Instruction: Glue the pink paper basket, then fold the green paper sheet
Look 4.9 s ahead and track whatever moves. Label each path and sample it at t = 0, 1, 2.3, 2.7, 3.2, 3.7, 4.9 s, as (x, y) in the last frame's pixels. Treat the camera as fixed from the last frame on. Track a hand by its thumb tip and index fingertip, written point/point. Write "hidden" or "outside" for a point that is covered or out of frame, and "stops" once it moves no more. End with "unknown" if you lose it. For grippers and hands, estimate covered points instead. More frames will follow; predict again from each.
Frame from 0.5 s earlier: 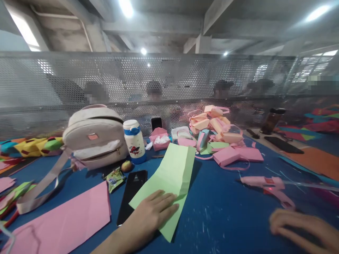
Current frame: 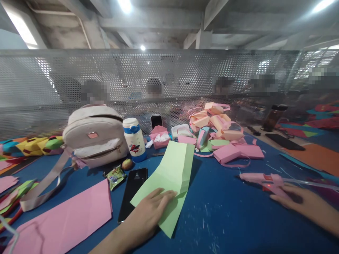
pink hot glue gun: (266, 181) (201, 189) (202, 182) (205, 181) stops
left hand: (159, 207)/(179, 194) (161, 206)/(180, 194) (160, 206)/(178, 191) (159, 205)/(177, 189) (160, 203)/(177, 189) stops

